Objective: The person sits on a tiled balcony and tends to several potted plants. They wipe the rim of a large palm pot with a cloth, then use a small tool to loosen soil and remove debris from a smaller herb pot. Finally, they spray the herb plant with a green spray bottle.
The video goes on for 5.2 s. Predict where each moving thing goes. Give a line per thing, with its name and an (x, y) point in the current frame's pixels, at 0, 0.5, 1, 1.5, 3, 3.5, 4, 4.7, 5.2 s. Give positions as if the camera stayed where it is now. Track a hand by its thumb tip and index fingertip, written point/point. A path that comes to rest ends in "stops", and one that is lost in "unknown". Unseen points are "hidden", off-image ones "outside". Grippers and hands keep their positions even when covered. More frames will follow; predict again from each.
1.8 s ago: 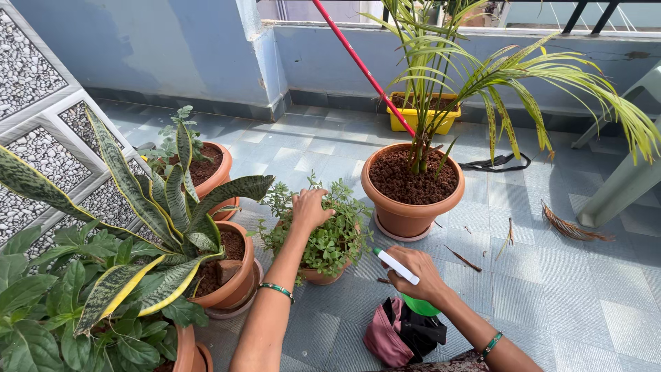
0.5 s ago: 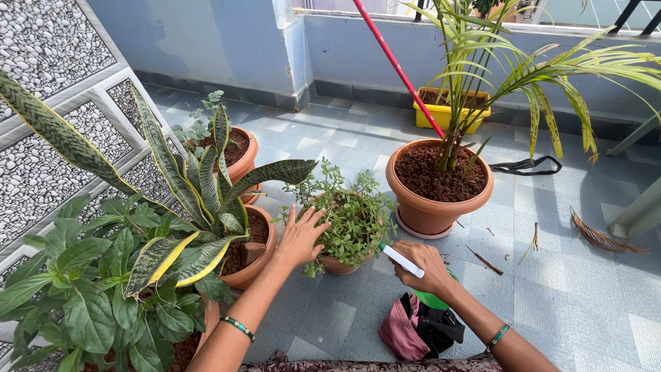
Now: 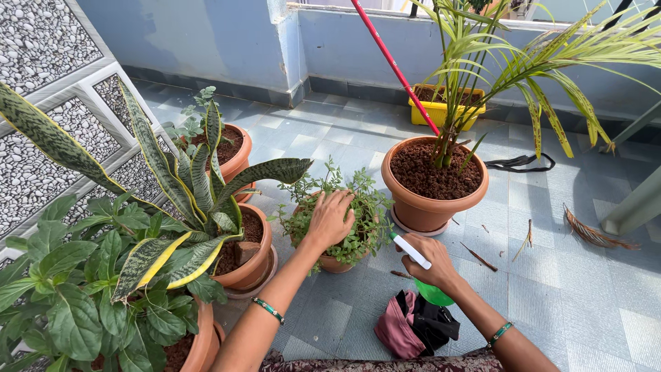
green spray bottle with white nozzle: (429, 279) (440, 283) (446, 285) (468, 281) (464, 273) (464, 273) (467, 280) (447, 291) (437, 292)
left hand: (350, 211)/(350, 195) (359, 235)/(371, 223) (375, 238)/(389, 230) (415, 272)/(422, 260) (298, 237)/(308, 239) (301, 253)/(306, 254) (393, 268)/(390, 269) (341, 255)/(333, 239) (332, 260)/(328, 241)
right hand: (406, 259)/(402, 250) (419, 264)/(414, 254) (429, 263)/(427, 256) (458, 259)/(479, 249) (368, 247)/(363, 252) (408, 276)/(411, 276) (457, 265)/(487, 245) (418, 283)/(410, 267) (408, 282)/(403, 268)

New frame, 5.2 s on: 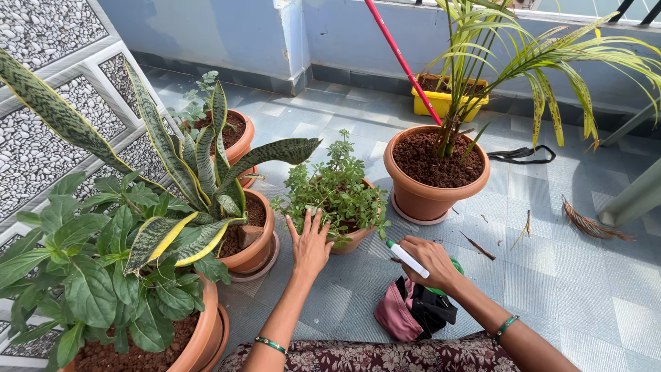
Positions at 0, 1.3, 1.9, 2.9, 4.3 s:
green spray bottle with white nozzle: (434, 274) (434, 277) (426, 282) (437, 270) (412, 272)
left hand: (332, 243)/(328, 225) (327, 235)/(317, 225) (333, 240)/(319, 208) (372, 224)/(374, 209) (312, 241)/(313, 192)
right hand: (405, 265)/(401, 251) (405, 265)/(406, 256) (403, 268)/(401, 257) (416, 257)/(411, 244) (387, 260)/(385, 248)

